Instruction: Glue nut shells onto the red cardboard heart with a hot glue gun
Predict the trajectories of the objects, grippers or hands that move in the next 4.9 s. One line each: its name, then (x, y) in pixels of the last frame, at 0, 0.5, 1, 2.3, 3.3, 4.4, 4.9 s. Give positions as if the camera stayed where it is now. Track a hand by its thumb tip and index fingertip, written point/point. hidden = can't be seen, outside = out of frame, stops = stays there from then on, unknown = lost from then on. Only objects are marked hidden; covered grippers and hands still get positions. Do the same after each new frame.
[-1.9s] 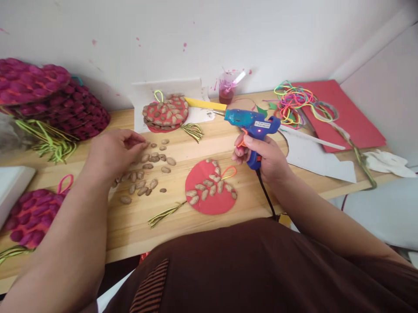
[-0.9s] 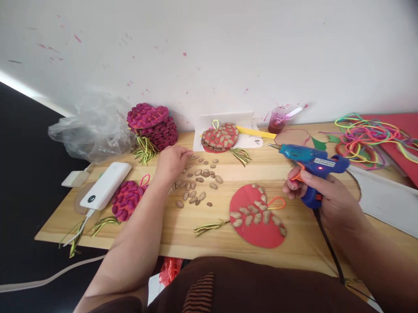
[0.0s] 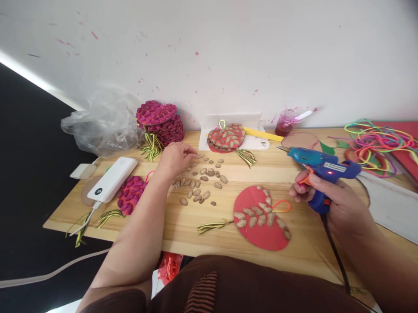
blue hot glue gun: (324, 168) (323, 167) (328, 171) (344, 204) (368, 215) (362, 208) (365, 216)
red cardboard cutout with shells, orange loop and tassel: (261, 217) (261, 217) (261, 217) (259, 216) (265, 217) (272, 223) (267, 220)
left hand: (193, 154)/(195, 154) (204, 157)/(204, 158) (203, 159)/(204, 160) (251, 214)/(245, 212) (268, 204)/(267, 202) (277, 210)/(277, 210) (281, 204)/(273, 203)
right hand: (304, 174)/(301, 179) (304, 174)/(300, 180) (310, 178)/(305, 182) (331, 208)/(317, 212) (348, 219)/(333, 225) (345, 216)/(330, 215) (347, 224)/(336, 220)

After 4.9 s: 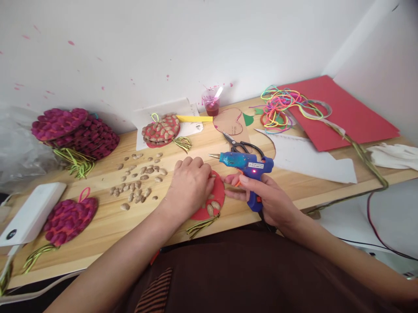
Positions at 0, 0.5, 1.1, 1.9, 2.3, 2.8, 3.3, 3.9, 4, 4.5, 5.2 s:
tan nut shell: hidden hidden hidden hidden (209, 164) (212, 164) (194, 142) (213, 164) hidden hidden hidden
left hand: (212, 177)/(207, 178) (210, 173)/(217, 172) (204, 169)/(212, 167) (203, 163)/(209, 166) (210, 161)/(204, 171) (211, 167)/(208, 171) (194, 140)/(188, 146) (213, 165)/(205, 172) (212, 166)/(206, 172) (206, 160)/(204, 166) (212, 171)/(210, 174)

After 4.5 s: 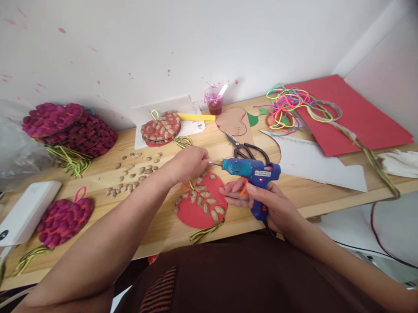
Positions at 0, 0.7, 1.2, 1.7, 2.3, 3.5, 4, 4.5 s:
tan nut shell: hidden hidden hidden (202, 157) (203, 163) (204, 166) (210, 174) (210, 172)
left hand: (208, 162)/(205, 168) (214, 174)/(212, 177) (213, 172)/(210, 173) (202, 155)/(198, 158) (201, 160)/(192, 169) (201, 162)/(197, 167) (208, 171)/(210, 174) (211, 173)/(210, 176)

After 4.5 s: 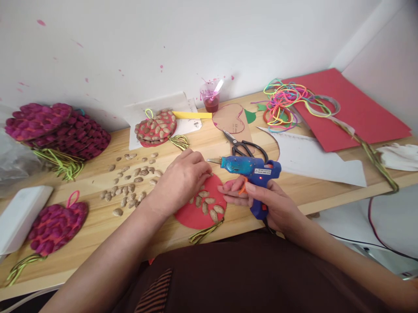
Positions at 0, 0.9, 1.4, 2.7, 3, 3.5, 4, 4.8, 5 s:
blue hot glue gun: (255, 170) (261, 172) (265, 174) (260, 186) (278, 216) (268, 228) (265, 230) stops
tan nut shell: (207, 172) (209, 168) (196, 178) (217, 205) (191, 198) (184, 203) stops
left hand: (208, 172)/(208, 175) (208, 167)/(207, 168) (198, 181)/(195, 186) (213, 205)/(214, 203) (192, 204)/(193, 203) (185, 211)/(187, 198) stops
right hand: (244, 185)/(237, 186) (249, 186)/(240, 190) (249, 186)/(243, 187) (238, 204)/(235, 200) (258, 236)/(240, 227) (247, 250)/(244, 255) (245, 251)/(250, 267) (243, 249)/(241, 258) (243, 248)/(241, 256)

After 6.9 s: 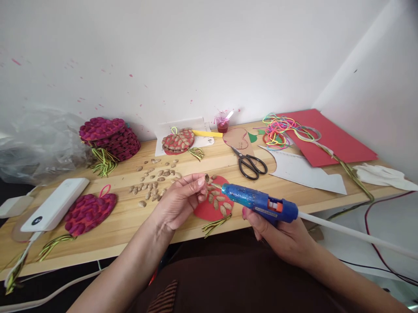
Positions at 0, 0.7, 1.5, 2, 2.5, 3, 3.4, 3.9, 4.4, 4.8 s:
blue hot glue gun: (261, 203) (260, 205) (260, 204) (261, 203) (271, 190) (263, 171) (257, 166) (255, 169) stops
tan nut shell: (207, 178) (211, 180) (211, 179) (211, 180) (212, 177) (219, 179) (220, 177) stops
left hand: (209, 180)/(205, 183) (211, 181)/(208, 185) (212, 181)/(209, 184) (214, 181)/(209, 186) (213, 178)/(209, 179) (216, 177)/(219, 179) (218, 175)/(219, 178) (219, 176)/(220, 180) (219, 176)/(220, 180) (214, 172)/(219, 172)
right hand: (248, 216)/(246, 224) (246, 216)/(249, 227) (247, 214)/(249, 223) (248, 215)/(251, 226) (256, 198)/(250, 202) (258, 172)/(248, 179) (253, 168)/(243, 177) (250, 172)/(241, 180) stops

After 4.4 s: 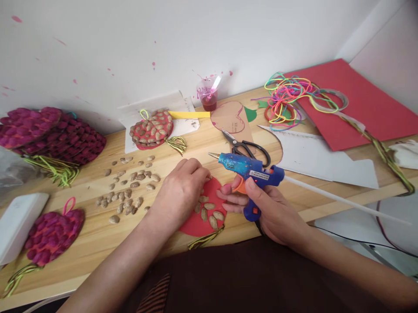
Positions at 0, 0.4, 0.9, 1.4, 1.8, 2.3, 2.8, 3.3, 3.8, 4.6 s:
left hand: (206, 177)/(208, 180) (198, 173)/(205, 173) (204, 175)/(209, 177) (204, 174)/(210, 176) (204, 174)/(211, 175) (204, 174)/(212, 175) (204, 174)/(212, 176) (204, 174)/(212, 177) (194, 178)/(209, 167) (202, 189)/(214, 176)

